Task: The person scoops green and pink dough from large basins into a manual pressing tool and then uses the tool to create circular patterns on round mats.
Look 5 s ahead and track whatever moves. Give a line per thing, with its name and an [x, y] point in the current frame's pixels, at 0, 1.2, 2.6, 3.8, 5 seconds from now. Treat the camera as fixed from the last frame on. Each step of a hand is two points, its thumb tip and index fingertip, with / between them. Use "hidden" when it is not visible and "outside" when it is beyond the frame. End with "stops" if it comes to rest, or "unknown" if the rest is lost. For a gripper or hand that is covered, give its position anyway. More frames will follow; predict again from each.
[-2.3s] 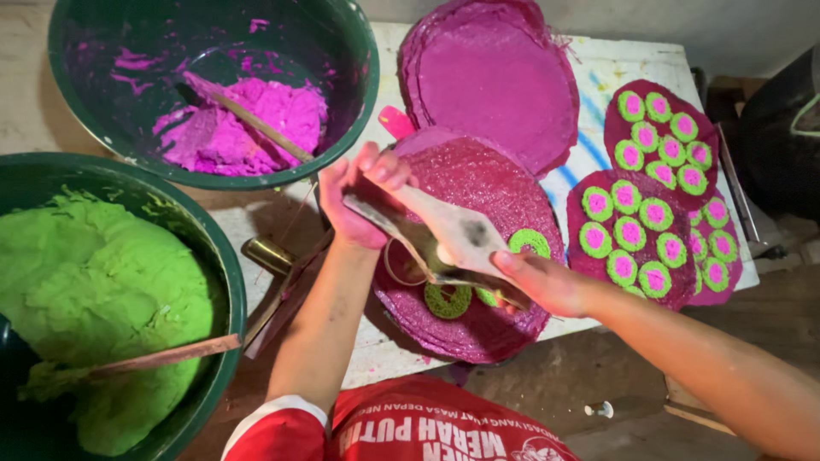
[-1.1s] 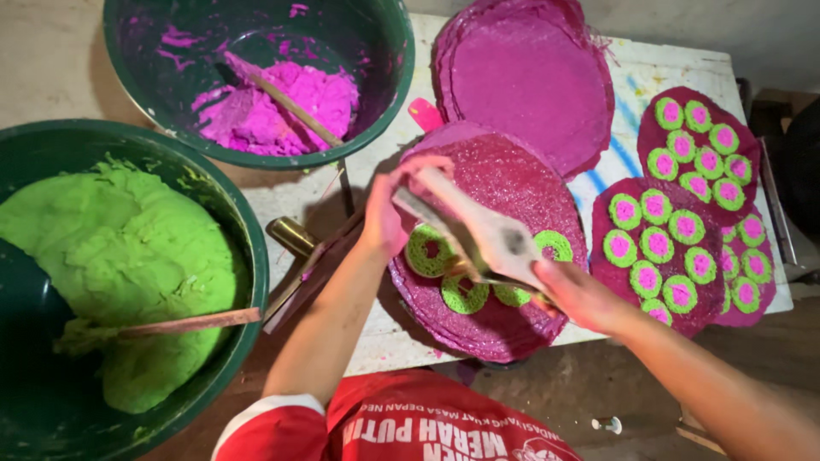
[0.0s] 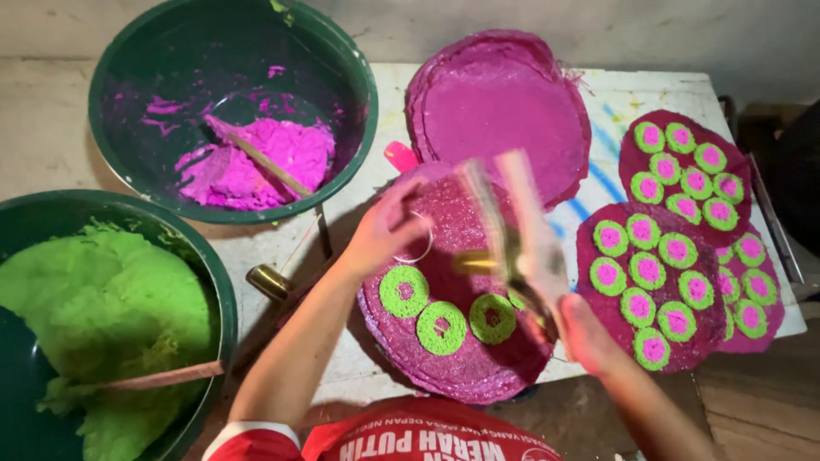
wooden dough press with green residue: [523, 259] [417, 209] [631, 267] [630, 270] outside
white ring mold: [409, 237] [405, 242] [413, 241] [426, 232] [422, 261]
left hand: [429, 222]/[423, 177] [317, 140]/[332, 163] [406, 220]/[402, 219] [435, 255]/[404, 192] outside
right hand: [572, 291]/[529, 317] [446, 216]/[453, 230] [651, 320]/[588, 305] [644, 324]/[584, 312] outside

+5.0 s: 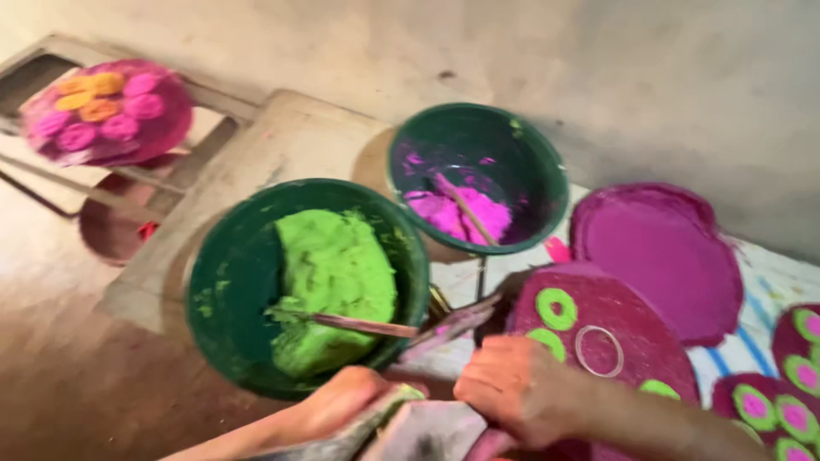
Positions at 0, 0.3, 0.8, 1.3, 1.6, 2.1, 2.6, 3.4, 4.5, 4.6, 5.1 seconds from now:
wooden dough press with green residue: [404, 429] [337, 424] [195, 313] [200, 304] [215, 305] [217, 290] [274, 283] [210, 257] [258, 274] [260, 286] [248, 285]
wooden spatula for green dough: [352, 324] [352, 324] [352, 324] [396, 293] [397, 294] [378, 355] [362, 274] [342, 264] [356, 278] [362, 289] [350, 294]
left hand: [403, 423]/[408, 418] [322, 430]/[319, 423] [150, 350]/[216, 322] [228, 297]/[205, 273] [238, 293]/[219, 270] [246, 281]/[220, 254] [297, 305]/[288, 261] [241, 262]/[217, 230] [288, 296]/[285, 255] [281, 312]/[281, 273] [268, 291]/[266, 250]
right hand: outside/[471, 397] [364, 449]/[375, 424] [341, 253]/[341, 240] [344, 317]/[331, 302] [348, 307]/[333, 293] [389, 361]/[356, 358] [305, 298]/[306, 291] [347, 285]/[327, 256] [287, 288]/[291, 278] [288, 319]/[286, 308] [270, 309]/[272, 295]

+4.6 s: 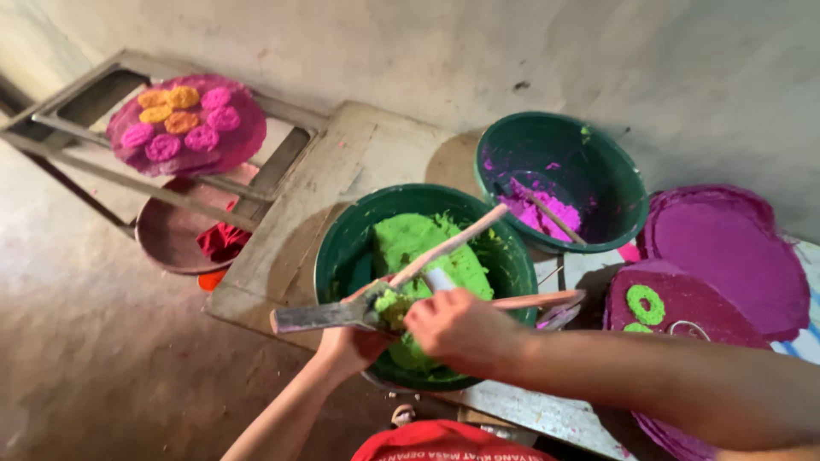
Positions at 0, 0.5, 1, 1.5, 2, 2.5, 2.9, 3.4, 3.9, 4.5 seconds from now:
wooden dough press with green residue: [381, 300] [377, 298] [376, 286] [343, 238] [316, 207] [606, 369] outside outside outside [795, 369]
white ring mold: [689, 333] [689, 333] [689, 333] [689, 333] [689, 333] [689, 333] [689, 333] [730, 388] [689, 382] [689, 382]
wooden spatula for green dough: [493, 305] [479, 310] [492, 306] [411, 312] [431, 306] [425, 320] [420, 332] stops
left hand: [402, 325]/[398, 287] [395, 305]/[393, 265] [389, 297]/[383, 248] [358, 249]/[324, 204] [345, 227]/[332, 203] [571, 405]/[582, 364] outside [766, 414]/[772, 381] [777, 374]/[766, 343] [707, 308]/[715, 293]
right hand: [431, 333]/[428, 322] [411, 323]/[412, 309] [419, 311]/[418, 295] [431, 319]/[410, 283] [447, 325]/[429, 295] [775, 370]/[744, 289] outside outside outside outside/[815, 438]

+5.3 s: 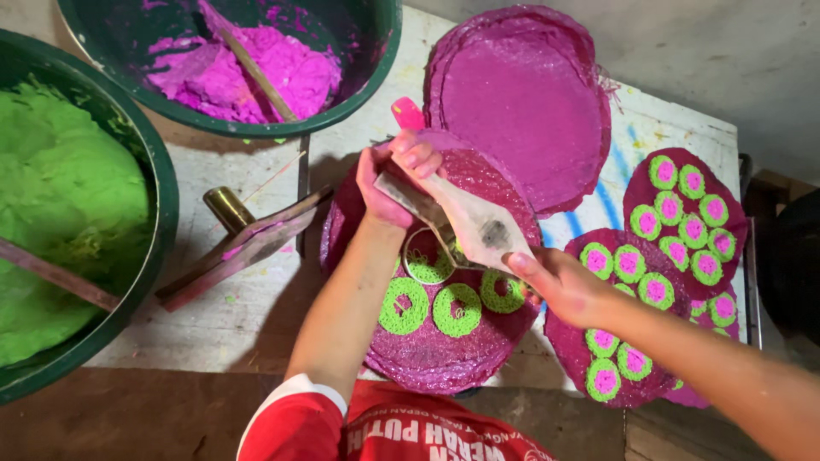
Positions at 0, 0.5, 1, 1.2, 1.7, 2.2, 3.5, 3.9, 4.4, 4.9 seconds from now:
wooden dough press with green residue: [474, 233] [468, 255] [600, 270] [630, 282] [651, 311] [535, 255] [559, 241] [642, 267] [610, 255] [488, 209]
white ring mold: [428, 256] [428, 256] [432, 267] [453, 262] [494, 249] [496, 263] [496, 263] [512, 266] [466, 215] [462, 233]
left hand: [380, 146]/[396, 153] [378, 171]/[400, 177] [440, 301]/[430, 224] [454, 294]/[447, 220] [488, 289]/[487, 269] [456, 164]/[485, 184] [497, 193]/[514, 191] [499, 298]/[517, 212] [454, 248]/[455, 233] [417, 121]/[430, 138]
right hand: [518, 256]/[516, 277] [516, 272]/[514, 307] [675, 336]/[579, 312] [709, 354]/[602, 323] [734, 388]/[630, 353] [584, 268]/[570, 311] [615, 266]/[611, 305] [718, 321]/[641, 328] [678, 303]/[610, 316] [537, 214]/[539, 262]

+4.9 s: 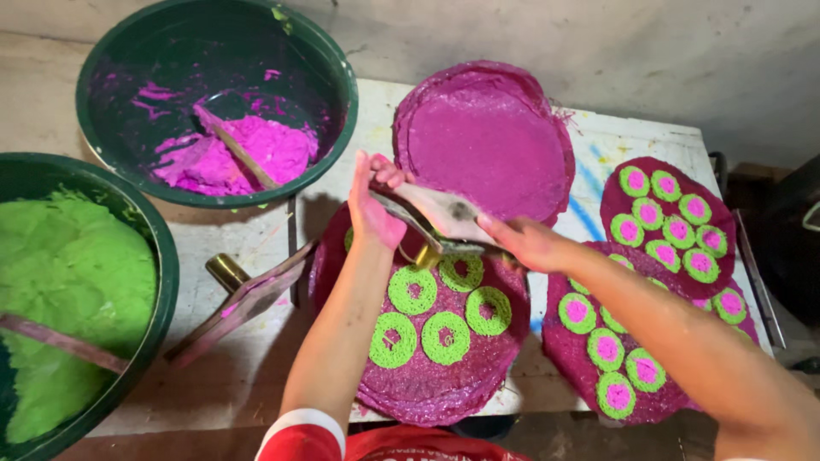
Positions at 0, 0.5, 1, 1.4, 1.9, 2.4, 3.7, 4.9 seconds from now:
wooden dough press with green residue: [446, 223] [442, 222] [428, 222] [477, 194] [553, 185] [514, 178] [504, 184] [504, 184]
wooden dough press with pink residue: [250, 297] [250, 297] [250, 297] [250, 297] [250, 297] [250, 297] [75, 337] outside
white ring mold: [416, 246] [416, 246] [416, 246] [416, 246] [419, 241] [228, 399] hidden hidden
left hand: [360, 154]/[376, 167] [363, 171]/[369, 186] [356, 167]/[357, 183] [419, 179]/[414, 172] [429, 270]/[399, 198] [256, 411]/[202, 363] [180, 326]/[151, 271] outside/[8, 271]
right hand: [486, 218]/[501, 263] [471, 221]/[500, 250] [457, 225]/[474, 251] [518, 212]/[528, 232] [576, 221]/[556, 243] [477, 193]/[503, 169] outside [47, 174]/[25, 158]

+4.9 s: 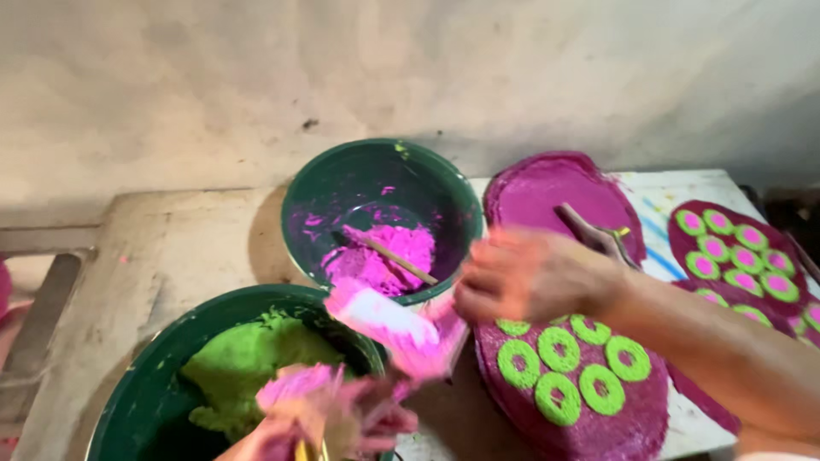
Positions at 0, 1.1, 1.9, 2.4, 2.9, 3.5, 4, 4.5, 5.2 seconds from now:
wooden dough press with pink residue: [359, 365] [282, 221] [237, 221] [303, 321] [312, 373] [260, 352] [276, 357] [299, 408] [292, 380]
wooden spatula for pink dough: [392, 256] hidden [392, 253] [369, 322] [402, 398] [362, 407] [382, 408] [416, 442] [379, 402]
left hand: [351, 413]/[388, 376] [305, 235]/[297, 228] [257, 223]/[244, 216] [351, 342]/[331, 308] [342, 395]/[320, 339] [287, 361]/[239, 310] [306, 373]/[274, 337] [336, 450]/[326, 397] [328, 382]/[270, 332]
right hand: [479, 296]/[473, 289] [390, 275]/[377, 269] [396, 256]/[391, 253] [377, 337]/[371, 318] [393, 414]/[376, 387] [387, 435]/[364, 391] [410, 430]/[388, 408] outside/[409, 435] [410, 428]/[377, 384]

